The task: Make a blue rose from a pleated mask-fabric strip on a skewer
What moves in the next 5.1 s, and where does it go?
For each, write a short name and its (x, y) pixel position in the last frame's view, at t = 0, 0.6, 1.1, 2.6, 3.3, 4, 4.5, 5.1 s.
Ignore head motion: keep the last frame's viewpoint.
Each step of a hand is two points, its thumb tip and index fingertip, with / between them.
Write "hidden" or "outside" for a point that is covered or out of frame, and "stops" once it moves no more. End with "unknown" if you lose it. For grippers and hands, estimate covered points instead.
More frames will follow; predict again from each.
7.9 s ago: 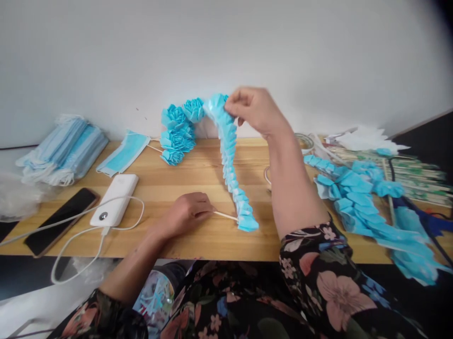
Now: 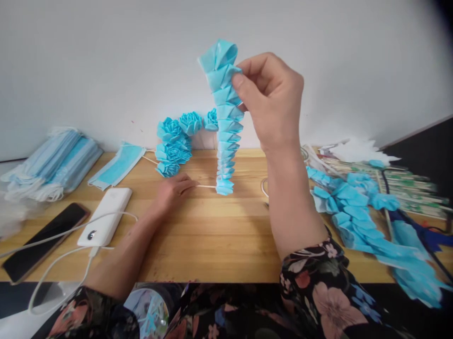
pleated blue mask-fabric strip: (228, 118) (219, 115) (215, 119) (221, 128) (219, 127) (215, 126) (216, 127) (212, 126)
thin wooden skewer: (201, 186) (198, 180) (196, 179) (201, 184) (197, 179) stops
left hand: (195, 186)/(198, 187) (192, 182)/(194, 182) (190, 180)/(191, 182) (195, 184)/(194, 185) (192, 181)/(192, 181) (189, 179)/(189, 181) (193, 183)/(192, 185) (192, 181)/(189, 184)
right hand: (233, 78)/(234, 82) (225, 80)/(226, 89) (219, 86)/(220, 94) (231, 89)/(251, 99) (227, 86)/(246, 99) (222, 93)/(222, 104) (224, 91)/(234, 99) (220, 96)/(222, 104)

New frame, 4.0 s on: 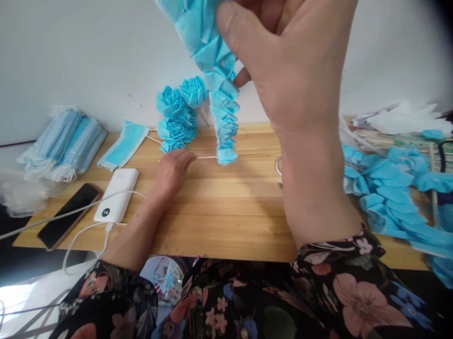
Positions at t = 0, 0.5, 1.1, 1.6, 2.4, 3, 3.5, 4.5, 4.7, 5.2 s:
pleated blue mask-fabric strip: (219, 77) (221, 78) (214, 76) (211, 76) (207, 76) (202, 79) (203, 79) (195, 85) (195, 86) (196, 91)
thin wooden skewer: (201, 157) (203, 160) (201, 159) (200, 159) (201, 159) (200, 159) (201, 160) (205, 161) (193, 168) (194, 170)
left hand: (194, 158)/(195, 160) (199, 162)/(197, 165) (197, 160)/(195, 163) (197, 160)/(196, 159) (196, 160)/(194, 164) (195, 159)/(192, 164) (197, 161)/(195, 163) (194, 166)/(209, 154) (194, 169)/(212, 159) (199, 172)/(216, 158)
right hand: (229, 12)/(229, 34) (233, 6)/(248, 15) (226, 15)/(229, 30) (223, 18)/(227, 36) (215, 29)/(207, 55) (210, 41)/(194, 59) (212, 39)/(193, 60) (206, 57)/(197, 63) (203, 59)/(195, 64) (205, 62)/(196, 70)

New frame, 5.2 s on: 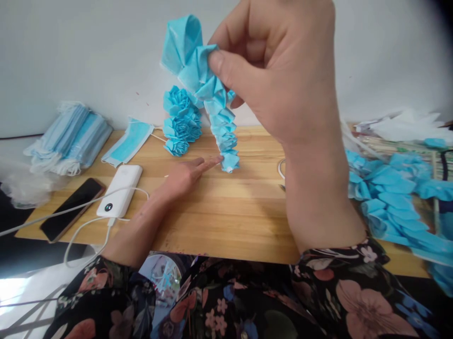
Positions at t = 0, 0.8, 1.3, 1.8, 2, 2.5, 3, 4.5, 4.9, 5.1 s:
pleated blue mask-fabric strip: (209, 89) (188, 122) (181, 128) (181, 126) (181, 126) (182, 130) (175, 141) (192, 127) (199, 125) (197, 125)
thin wooden skewer: (198, 169) (207, 165) (203, 164) (202, 163) (206, 164) (208, 165) (186, 164) (193, 170) stops
left hand: (202, 171)/(220, 157) (205, 168)/(215, 155) (200, 165)/(210, 157) (199, 164)/(208, 159) (203, 167)/(209, 162) (207, 166)/(213, 162) (204, 162)/(208, 160) (203, 170)/(219, 162) (205, 173)/(222, 170) (205, 174)/(222, 170)
right hand: (220, 62)/(211, 70) (195, 109)/(199, 117) (193, 118)/(195, 123) (192, 117)/(195, 124) (193, 116)/(196, 123) (195, 120)/(195, 127) (181, 131)/(190, 138) (194, 115)/(203, 123) (194, 110)/(205, 115) (196, 111)/(204, 117)

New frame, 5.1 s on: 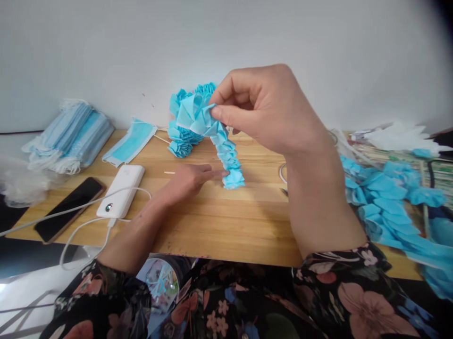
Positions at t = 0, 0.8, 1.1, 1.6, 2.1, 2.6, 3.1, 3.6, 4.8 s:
pleated blue mask-fabric strip: (212, 128) (202, 151) (200, 151) (200, 146) (200, 149) (198, 148) (198, 148) (196, 142) (201, 146)
thin wooden skewer: (197, 175) (198, 172) (199, 170) (195, 173) (193, 170) (189, 169) (187, 166) (183, 167) (185, 171)
left hand: (209, 176)/(225, 173) (207, 173)/(216, 169) (205, 169)/(213, 167) (214, 173)/(215, 174) (211, 171)/(216, 169) (207, 166)/(211, 165) (203, 163)/(208, 164) (206, 163)/(206, 168) (206, 164)/(205, 167)
right hand: (212, 115)/(219, 121) (208, 140)/(209, 146) (209, 140)/(209, 144) (207, 137)/(211, 140) (206, 139)/(207, 142) (208, 139)/(208, 143) (206, 139)/(206, 141) (204, 132)/(208, 134) (210, 136)/(212, 139)

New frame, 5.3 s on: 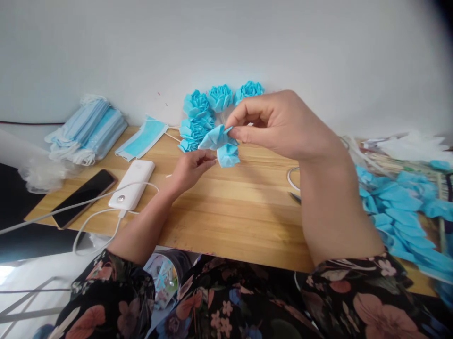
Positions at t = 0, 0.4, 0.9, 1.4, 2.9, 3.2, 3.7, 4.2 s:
pleated blue mask-fabric strip: (222, 144) (222, 142) (220, 147) (221, 147) (222, 146) (220, 143) (217, 152) (221, 149)
thin wooden skewer: (196, 167) (193, 165) (192, 165) (192, 165) (187, 164) (188, 164) (187, 165) (199, 163)
left hand: (217, 161)/(216, 163) (214, 161)/(214, 164) (213, 160)/(214, 162) (213, 160)/(215, 162) (209, 158)/(211, 163) (210, 157)/(212, 161) (207, 157)/(208, 164) (212, 158)/(210, 163)
right hand: (229, 136)/(231, 138) (229, 132)/(231, 135) (228, 139)/(228, 141) (229, 135)/(226, 140) (227, 140)/(231, 156) (235, 120)/(238, 135) (217, 167)/(228, 180) (225, 170)/(234, 182)

